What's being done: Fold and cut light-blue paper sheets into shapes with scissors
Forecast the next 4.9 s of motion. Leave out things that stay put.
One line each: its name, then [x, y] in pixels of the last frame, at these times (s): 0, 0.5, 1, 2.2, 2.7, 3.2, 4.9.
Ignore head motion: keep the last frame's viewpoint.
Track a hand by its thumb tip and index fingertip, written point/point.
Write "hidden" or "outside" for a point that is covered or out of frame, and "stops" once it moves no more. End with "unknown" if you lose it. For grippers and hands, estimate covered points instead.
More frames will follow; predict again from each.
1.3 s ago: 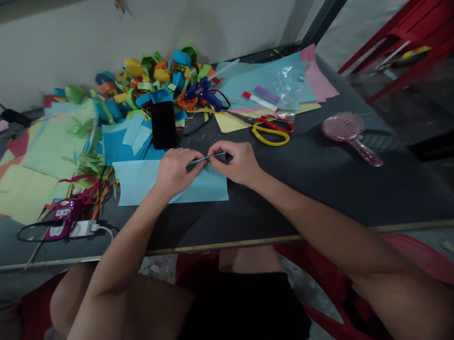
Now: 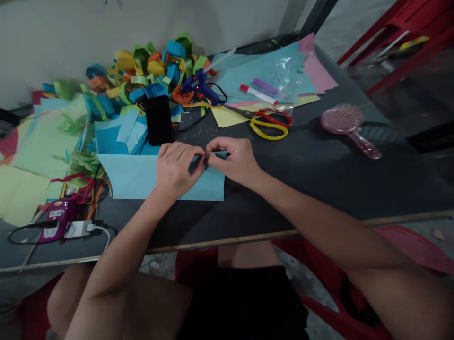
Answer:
light-blue paper sheet: [150, 176] [154, 175] [155, 175] [209, 117] [163, 118] [148, 110] [135, 126]
scissors with yellow and red handles: [256, 117] [256, 117] [256, 117] [256, 117] [251, 119] [268, 96] hidden
left hand: [202, 156]/[201, 157] [203, 158]/[204, 158] [203, 158]/[204, 158] [190, 146]/[184, 150] [159, 132]/[149, 151] [134, 125]/[131, 153] [133, 130]/[139, 156]
right hand: [209, 156]/[206, 158] [209, 157]/[208, 160] [208, 158]/[208, 161] [201, 156]/[205, 150] [265, 130]/[261, 118] [245, 111]/[253, 117] unknown

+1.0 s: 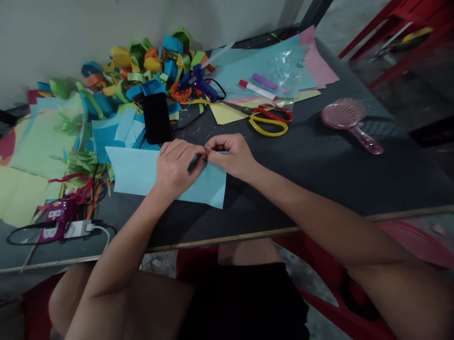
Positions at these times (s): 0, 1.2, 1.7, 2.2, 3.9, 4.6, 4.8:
light-blue paper sheet: [152, 174] [207, 114] [160, 116] [144, 107] [131, 124] [143, 125] [145, 123]
scissors with yellow and red handles: [255, 113] [255, 113] [250, 115] [267, 91] hidden [210, 161] [210, 162]
left hand: [201, 156]/[203, 156] [188, 144]/[183, 148] [156, 130]/[147, 149] [131, 123]/[128, 152] [129, 128]/[136, 155] [156, 132]/[154, 167] [157, 132]/[154, 168]
right hand: [207, 155]/[207, 159] [199, 154]/[203, 148] [264, 127]/[260, 115] [244, 107]/[252, 113] unknown

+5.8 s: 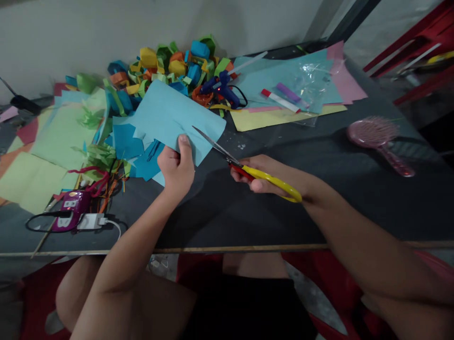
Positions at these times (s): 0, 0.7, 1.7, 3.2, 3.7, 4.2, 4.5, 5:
light-blue paper sheet: [177, 121] [177, 120] [175, 118] [174, 120] [202, 114] [284, 148] [252, 178] [291, 202]
scissors with yellow and red handles: [241, 166] [240, 167] [240, 166] hidden [275, 138] stops
left hand: [187, 131]/[177, 166] [187, 131]/[179, 164] [189, 130]/[176, 164] [179, 131]/[174, 163] [199, 134]/[190, 162] [172, 127]/[189, 154] [213, 158]/[219, 147] [218, 156]/[215, 150]
right hand: [252, 186]/[241, 184] [249, 192]/[243, 183] [242, 191]/[247, 180] unknown

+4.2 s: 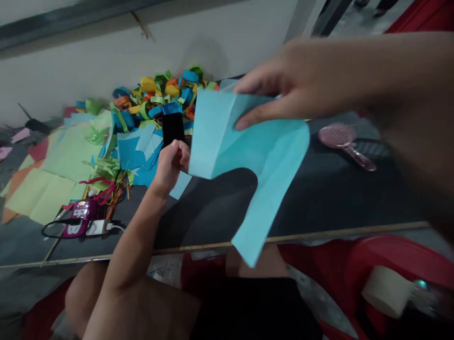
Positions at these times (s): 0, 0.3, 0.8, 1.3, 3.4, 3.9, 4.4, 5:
light-blue paper sheet: [259, 151] [241, 178] [273, 195] [272, 196] [179, 121] [161, 158] [180, 190] [183, 187]
left hand: [172, 140]/[187, 160] [207, 162]/[212, 154] [211, 161]/[209, 157] [211, 161]/[209, 162] [187, 145]/[184, 165] [206, 159]/[205, 156] [202, 156]/[200, 157] [204, 158]/[200, 158]
right hand: [238, 132]/[235, 122] [222, 157]/[223, 160] [213, 164]/[218, 164] [214, 164]/[225, 168] [220, 138]/[220, 140] [208, 154]/[210, 159] [209, 155]/[210, 164] [208, 156]/[212, 165]

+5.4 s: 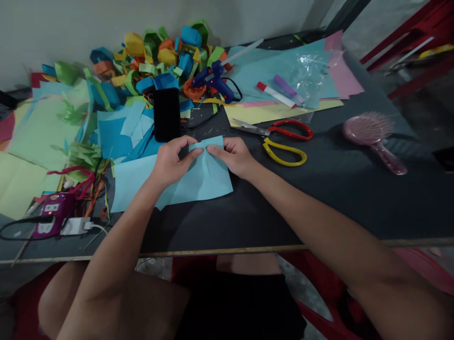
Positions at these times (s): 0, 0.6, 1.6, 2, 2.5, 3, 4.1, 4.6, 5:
light-blue paper sheet: [179, 185] [180, 185] [178, 181] [179, 181] [176, 171] [171, 163] [161, 152] [167, 152] [170, 152]
scissors with yellow and red handles: [267, 136] [267, 136] [267, 136] [267, 136] [267, 136] [269, 136] [228, 151] [235, 153] [243, 153]
left hand: [201, 149]/[197, 147] [201, 147]/[196, 146] [190, 141]/[185, 154] [190, 142]/[186, 153] [179, 137]/[176, 149] [163, 129]/[160, 146] [133, 116]/[133, 138] [144, 117]/[141, 141] [146, 115]/[142, 140]
right hand: [207, 147]/[205, 155] [206, 145]/[203, 154] [204, 132]/[224, 151] [205, 134]/[224, 150] [223, 136]/[230, 141] [285, 152]/[286, 136] [218, 165]/[237, 170] [225, 170]/[247, 170] [232, 171]/[259, 170]

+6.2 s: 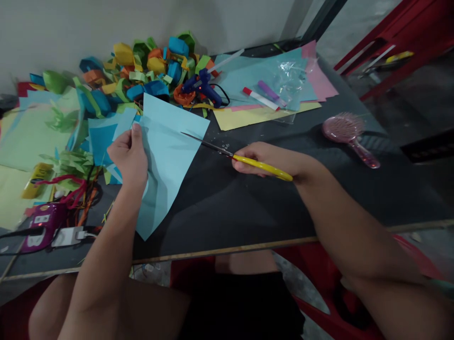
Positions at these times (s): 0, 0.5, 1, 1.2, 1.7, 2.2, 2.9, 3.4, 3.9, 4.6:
scissors with yellow and red handles: [235, 157] [236, 156] [236, 156] [236, 156] [236, 156] [234, 155] [234, 156] [235, 156] [228, 159] [225, 161]
left hand: [137, 123]/[133, 152] [137, 122]/[132, 153] [136, 122]/[133, 152] [137, 123]/[132, 153] [138, 121]/[131, 152] [137, 120]/[130, 152] [138, 121]/[133, 151] [137, 122]/[131, 153] [142, 124]/[136, 153] [148, 124]/[142, 150]
right hand: [226, 172]/[251, 171] [228, 172]/[252, 170] [229, 172]/[254, 169] [228, 170]/[253, 170] [228, 170]/[253, 170] [226, 168]/[251, 171] [223, 171]/[246, 173] [224, 170]/[248, 173] [220, 177]/[233, 177] [218, 181]/[229, 177]

